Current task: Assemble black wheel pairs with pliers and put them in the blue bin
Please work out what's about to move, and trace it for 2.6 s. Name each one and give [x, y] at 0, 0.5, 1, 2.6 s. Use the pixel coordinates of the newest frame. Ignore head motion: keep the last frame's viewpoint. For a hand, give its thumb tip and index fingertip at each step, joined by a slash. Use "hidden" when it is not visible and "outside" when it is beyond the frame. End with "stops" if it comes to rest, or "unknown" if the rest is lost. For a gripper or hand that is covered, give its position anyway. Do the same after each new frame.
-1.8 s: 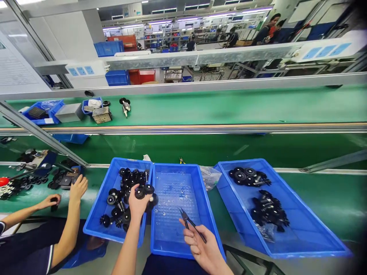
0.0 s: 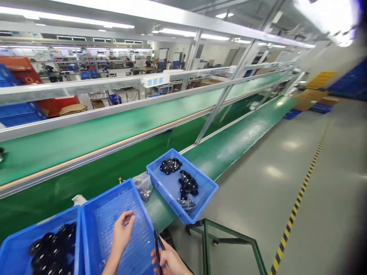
black pliers: [158, 248] [189, 229] [214, 212] [145, 265]
left hand: [135, 216]/[134, 214] [182, 188]/[180, 183] unknown

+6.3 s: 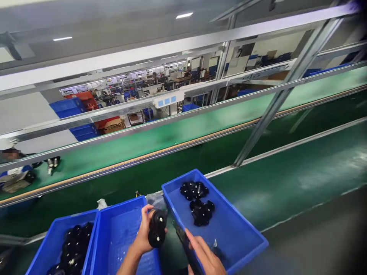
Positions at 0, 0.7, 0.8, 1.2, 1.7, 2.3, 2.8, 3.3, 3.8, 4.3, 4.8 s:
black pliers: [186, 244] outside outside outside outside outside outside outside outside outside outside
black wheel pairs: [158, 228] outside outside outside outside outside outside outside outside stops
left hand: [165, 231]/[153, 209] outside/[87, 253] outside/[84, 258] outside/[78, 265] outside/[78, 272] outside/[83, 271] outside/[76, 263] outside/[71, 267] outside outside outside
right hand: [193, 268]/[182, 234] outside outside outside outside outside outside outside/[121, 274] outside outside outside

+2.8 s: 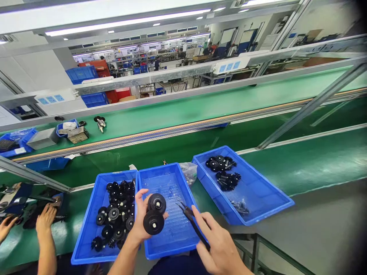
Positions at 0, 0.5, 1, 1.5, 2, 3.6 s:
black pliers: [192, 218] [189, 217] [173, 227] [171, 225] [169, 228] [183, 214]
black wheel pairs: [155, 214] [157, 213] [156, 210] [156, 209] [155, 211] [153, 193]
left hand: [166, 215]/[150, 195] [167, 208]/[148, 196] [164, 206]/[145, 206] [163, 206]/[145, 206] [162, 205]/[147, 209] [146, 189]/[153, 183]
right hand: [202, 238]/[194, 209] [192, 236]/[187, 205] [187, 244]/[178, 213] [188, 245]/[175, 210] [182, 254]/[175, 215] [175, 221]/[178, 203]

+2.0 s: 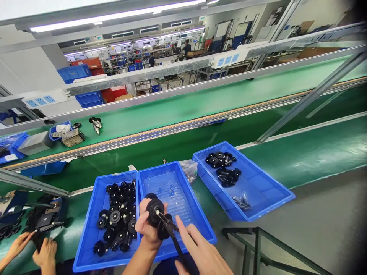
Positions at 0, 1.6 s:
black pliers: [173, 232] [185, 216]
black wheel pairs: [157, 215] [154, 195]
left hand: [164, 208]/[148, 215] [146, 191]/[153, 184]
right hand: [187, 259]/[178, 219] [179, 224]/[180, 204]

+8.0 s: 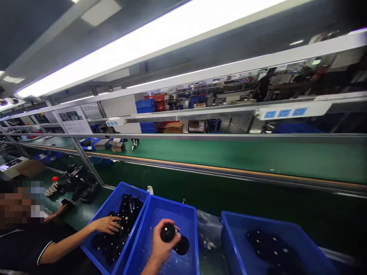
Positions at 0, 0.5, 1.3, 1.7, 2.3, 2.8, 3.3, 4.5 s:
black pliers: hidden [145, 270] outside outside [166, 261] [155, 257] [140, 246] [142, 244]
black wheel pair: [173, 237] [129, 249] [122, 250] [126, 246] [140, 224] [143, 226] [140, 223] [141, 220]
left hand: [182, 237]/[175, 227] [132, 266]/[142, 235] [120, 267]/[138, 242] [125, 258]/[141, 241] [138, 218]/[139, 217] [140, 218]/[140, 217] [140, 215]/[137, 212] [139, 210]/[141, 210]

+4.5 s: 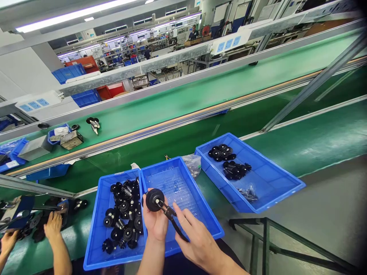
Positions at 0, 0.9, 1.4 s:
black pliers: [173, 218] [175, 218] [191, 212]
black wheel pair: [155, 200] [157, 202] [127, 207]
left hand: [146, 194]/[150, 192] [148, 196]/[148, 193] [128, 199]/[124, 199]
right hand: [182, 227]/[173, 204] [184, 230]/[175, 204] [194, 222]/[182, 206]

